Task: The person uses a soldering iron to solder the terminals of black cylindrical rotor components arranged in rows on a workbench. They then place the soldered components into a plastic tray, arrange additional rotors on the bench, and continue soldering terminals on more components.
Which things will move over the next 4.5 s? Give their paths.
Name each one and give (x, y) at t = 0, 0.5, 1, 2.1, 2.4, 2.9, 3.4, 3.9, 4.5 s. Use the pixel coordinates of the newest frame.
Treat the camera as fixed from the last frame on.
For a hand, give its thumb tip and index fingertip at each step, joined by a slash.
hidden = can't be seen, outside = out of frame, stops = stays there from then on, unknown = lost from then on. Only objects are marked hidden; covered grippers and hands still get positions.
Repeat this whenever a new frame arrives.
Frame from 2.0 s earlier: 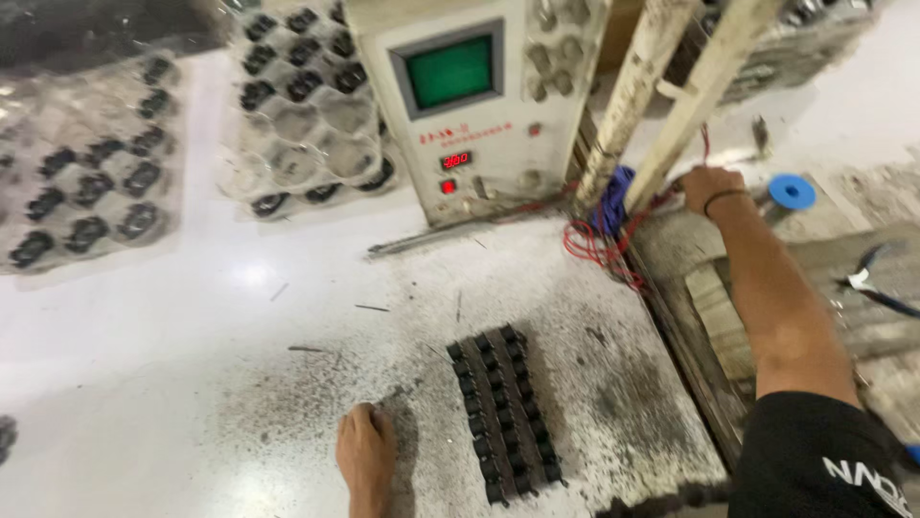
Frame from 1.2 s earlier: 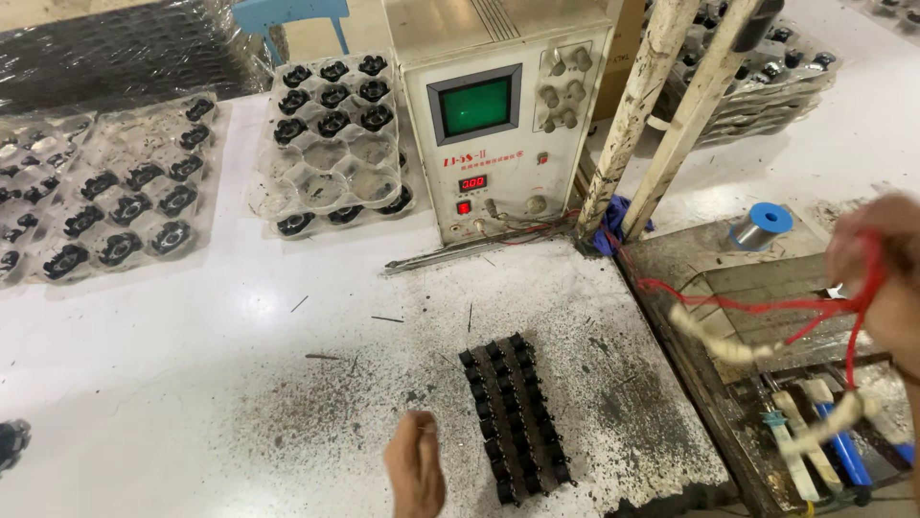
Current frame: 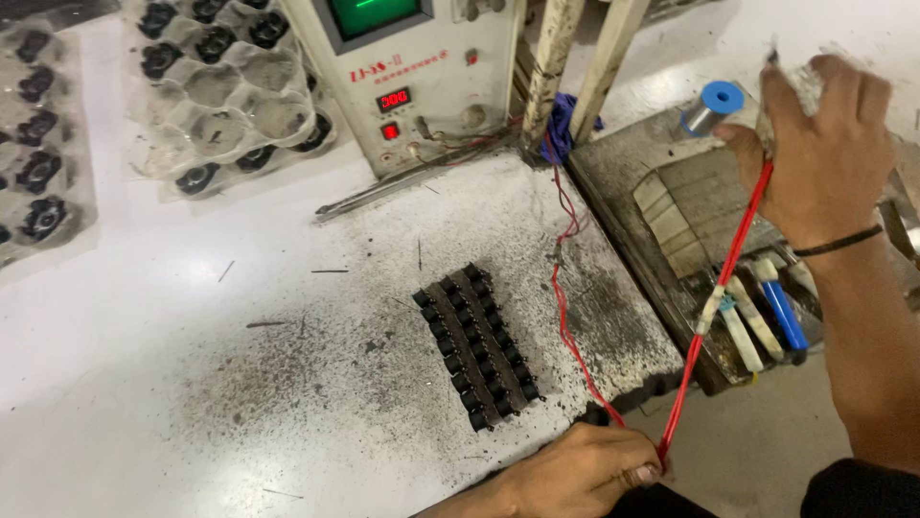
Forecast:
white test probes with red leads: (769, 137) (633, 268) (587, 317) (592, 387) (591, 379) (601, 378) (584, 365) (588, 351) (572, 339)
left hand: (654, 480)/(651, 484) (654, 511)/(654, 506) outside (633, 512)/(657, 514) (635, 508)/(655, 511) (647, 515)/(662, 517) (638, 516)/(656, 516) (649, 516)/(658, 514) (647, 512)/(663, 517)
right hand: (747, 132)/(787, 102) (627, 277)/(615, 253) (576, 322)/(570, 308) (573, 389)/(567, 383) (574, 386)/(567, 377) (584, 380)/(576, 368) (568, 370)/(562, 360) (570, 355)/(564, 344) (552, 346)/(547, 338)

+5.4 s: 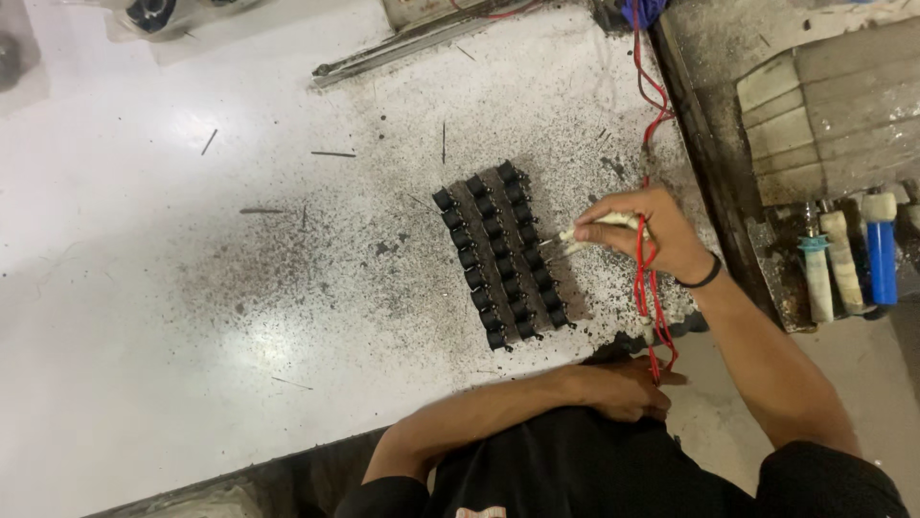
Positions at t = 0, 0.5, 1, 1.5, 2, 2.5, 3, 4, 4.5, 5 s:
white test probes with red leads: (601, 227) (589, 212) (588, 191) (595, 184) (576, 169) (570, 146) (576, 151) (560, 177) (544, 181) (555, 204)
left hand: (647, 417)/(657, 417) (644, 410)/(661, 415) (660, 421)/(667, 420) (665, 416)/(667, 415) (668, 412)/(671, 410) (667, 414)/(672, 413) (675, 412)/(678, 406) (675, 413)/(680, 409) (668, 408)/(672, 404) (664, 420)/(669, 418)
right hand: (583, 238)/(577, 227) (569, 218)/(563, 212) (571, 198)/(564, 190) (575, 191)/(572, 181) (553, 174)/(549, 169) (546, 152)/(543, 146) (548, 157)/(548, 144) (535, 184)/(533, 174) (520, 186)/(520, 177) (535, 209)/(533, 201)

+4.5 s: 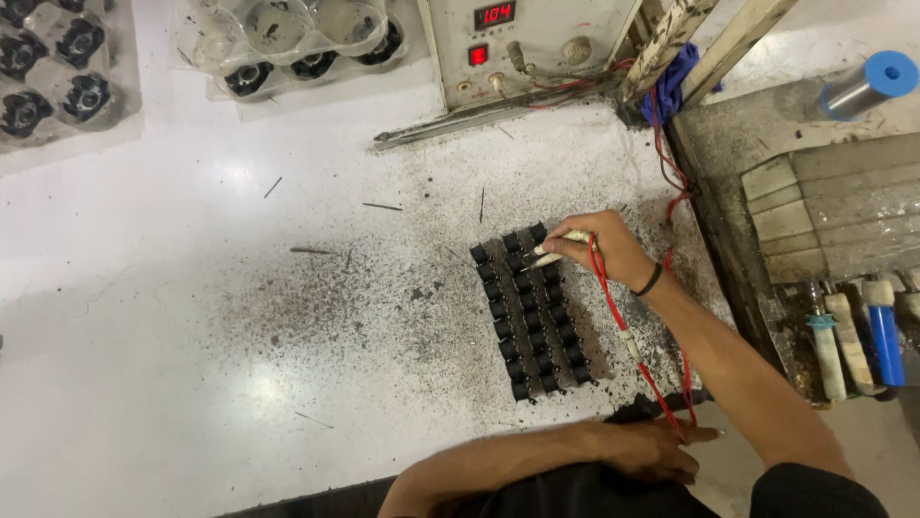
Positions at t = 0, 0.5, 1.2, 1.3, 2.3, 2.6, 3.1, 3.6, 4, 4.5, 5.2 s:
white test probes with red leads: (565, 245) (574, 267) (586, 289) (582, 288) (579, 307) (583, 307) (585, 325) (603, 346) (590, 341) (606, 370) (597, 363)
left hand: (681, 483)/(686, 478) (677, 496)/(682, 494) (666, 494)/(673, 489) (663, 495)/(671, 491) (650, 487)/(663, 481) (658, 487)/(664, 482) (644, 479)/(661, 479) (645, 485)/(662, 490) (639, 479)/(657, 481) (635, 485)/(648, 486) (645, 474)/(660, 476)
right hand: (545, 248)/(546, 239) (558, 270)/(556, 262) (569, 291)/(566, 282) (565, 290)/(563, 281) (562, 310)/(562, 301) (567, 311)/(566, 301) (569, 329)/(569, 322) (590, 354)/(589, 341) (574, 348)/(573, 337) (594, 381)/(592, 368) (585, 371)/(582, 359)

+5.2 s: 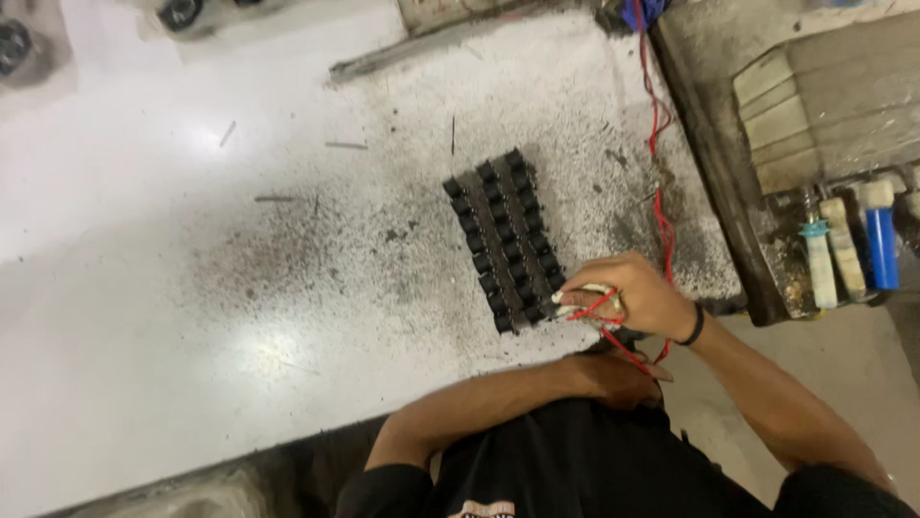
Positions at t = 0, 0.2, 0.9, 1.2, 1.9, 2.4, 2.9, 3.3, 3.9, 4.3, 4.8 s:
white test probes with red leads: (586, 296) (589, 316) (562, 307) (574, 284) (576, 276) (553, 264) (556, 240) (547, 242) (543, 227) (546, 203) (528, 203)
left hand: (639, 402)/(654, 402) (643, 412)/(657, 413) (646, 406)/(658, 404) (658, 417)/(675, 412) (649, 410)/(661, 412) (644, 406)/(665, 407) (660, 416)/(676, 419) (660, 413)/(676, 416) (657, 413)/(673, 410) (689, 411)/(691, 402) (681, 403)/(687, 395)
right hand: (570, 301)/(567, 290) (568, 322)/(564, 307) (537, 314)/(537, 306) (552, 294)/(548, 283) (551, 282)/(549, 272) (529, 271)/(528, 262) (532, 249)/(530, 238) (521, 252)/(520, 241) (515, 232)/(515, 223) (520, 211)/(520, 201) (507, 211)/(508, 202)

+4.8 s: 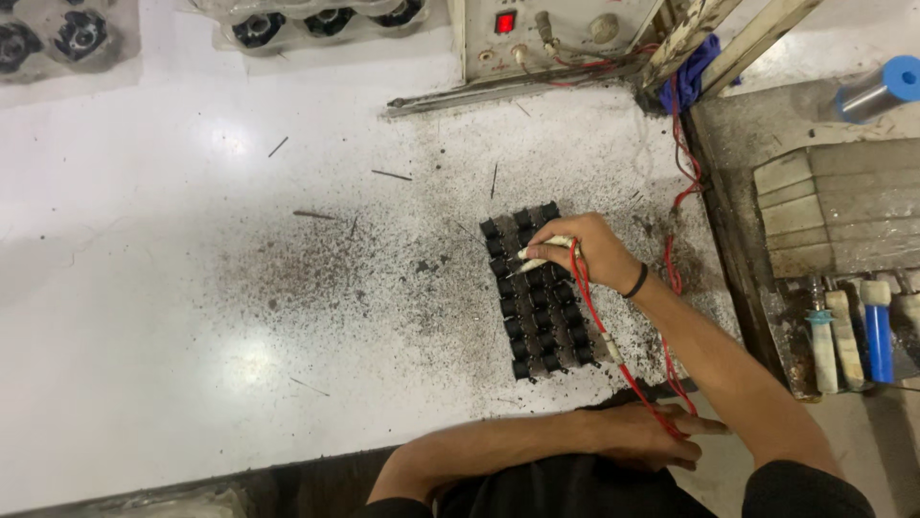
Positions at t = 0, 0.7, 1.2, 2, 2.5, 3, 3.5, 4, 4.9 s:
white test probes with red leads: (548, 250) (544, 230) (547, 204) (533, 207) hidden hidden hidden hidden hidden
thin solder wire: hidden hidden hidden hidden hidden hidden (379, 391) (371, 340) (380, 322)
left hand: (673, 468)/(680, 460) (683, 459)/(687, 446) (696, 462)/(694, 450) (685, 449)/(684, 437) (664, 402)/(658, 406) (538, 326)/(527, 294) (377, 426)/(360, 438) (364, 398)/(374, 385) (421, 393)/(394, 389)
right hand: (530, 256)/(531, 247) (525, 235)/(524, 226) (528, 211)/(526, 203) (515, 213)/(513, 207) (885, 55)/(886, 52) (569, 306)/(538, 300) (433, 214)/(428, 215) (403, 216)/(406, 211) (381, 15)/(390, 8)

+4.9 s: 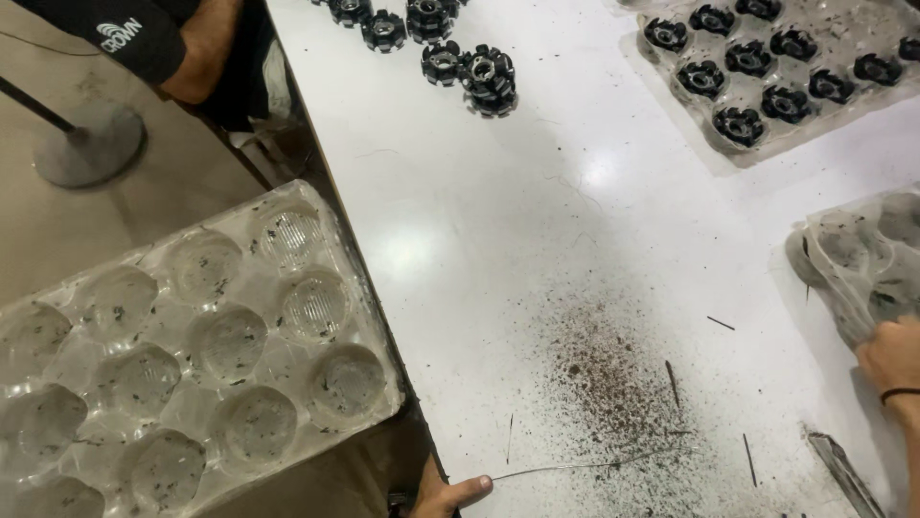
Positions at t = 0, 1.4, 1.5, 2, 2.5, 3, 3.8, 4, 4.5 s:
thin solder wire: (589, 463) (553, 493) stops
clear plastic tray of black rotors: (877, 266) (750, 343) stops
bunch of black cylindrical coils: hidden outside outside outside (759, 418) (764, 437) stops
bunch of black cylindrical coils: hidden outside outside outside outside (677, 452) (678, 471) stops
bunch of black cylindrical coils: outside outside outside outside outside outside outside (733, 401) (695, 336)
left hand: (479, 480)/(458, 427) outside outside outside outside (672, 446)/(679, 424) outside outside outside
right hand: (856, 336)/(867, 343) outside outside outside/(664, 506) (703, 395)/(695, 357) outside outside/(781, 504) (722, 403)/(727, 383) outside

